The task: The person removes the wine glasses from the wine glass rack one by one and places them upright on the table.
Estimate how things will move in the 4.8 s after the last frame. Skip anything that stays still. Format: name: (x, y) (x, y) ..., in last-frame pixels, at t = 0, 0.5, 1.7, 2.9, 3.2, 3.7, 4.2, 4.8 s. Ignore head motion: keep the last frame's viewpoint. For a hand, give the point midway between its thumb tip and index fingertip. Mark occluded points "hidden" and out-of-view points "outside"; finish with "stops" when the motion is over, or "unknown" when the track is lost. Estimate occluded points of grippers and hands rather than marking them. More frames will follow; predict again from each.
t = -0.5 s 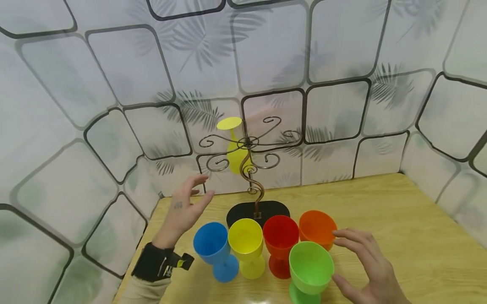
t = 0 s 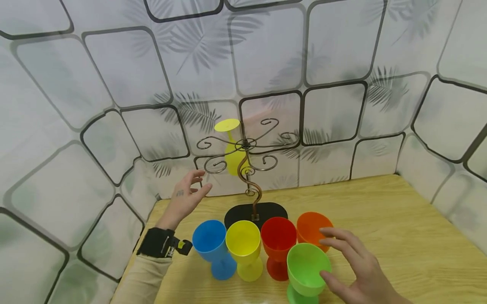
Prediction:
left hand: (208, 178) (205, 175) (227, 160) (232, 154) (234, 153) (235, 151) stops

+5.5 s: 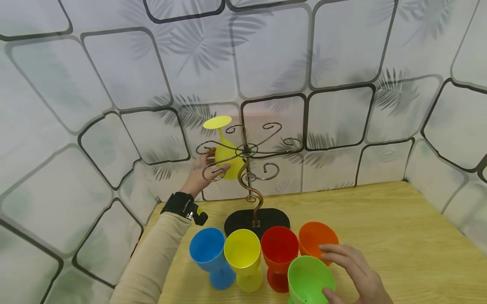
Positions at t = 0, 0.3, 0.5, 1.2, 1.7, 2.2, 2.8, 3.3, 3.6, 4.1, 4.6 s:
yellow plastic wine glass: (227, 155) (222, 158) (216, 160) (197, 168) (193, 174) (192, 187) (200, 199) (214, 214) (225, 224) (229, 230) (234, 231)
left hand: (222, 157) (218, 160) (215, 163) (195, 171) (191, 177) (188, 189) (196, 200) (208, 210) (218, 217) (223, 223) (210, 218)
right hand: (320, 271) (320, 272) (318, 272) (319, 271) (320, 270) (312, 261) (281, 233) (249, 230) (238, 253) (236, 262) (244, 261)

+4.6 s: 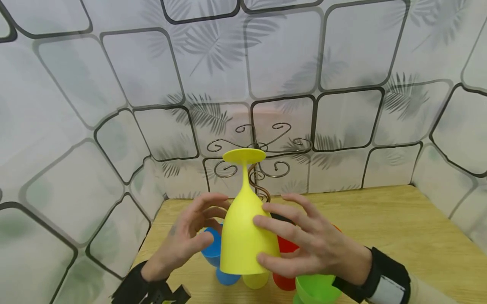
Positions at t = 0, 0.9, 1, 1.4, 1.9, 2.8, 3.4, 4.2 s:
yellow plastic wine glass: (248, 225) (253, 238) (252, 241) (253, 247) (264, 250) (270, 259) (272, 268) (272, 273)
left hand: (223, 212) (233, 222) (235, 225) (238, 232) (243, 237) (258, 268) (258, 262) (269, 269)
right hand: (258, 254) (270, 264) (269, 264) (269, 260) (276, 251) (279, 258) (280, 268) (277, 271)

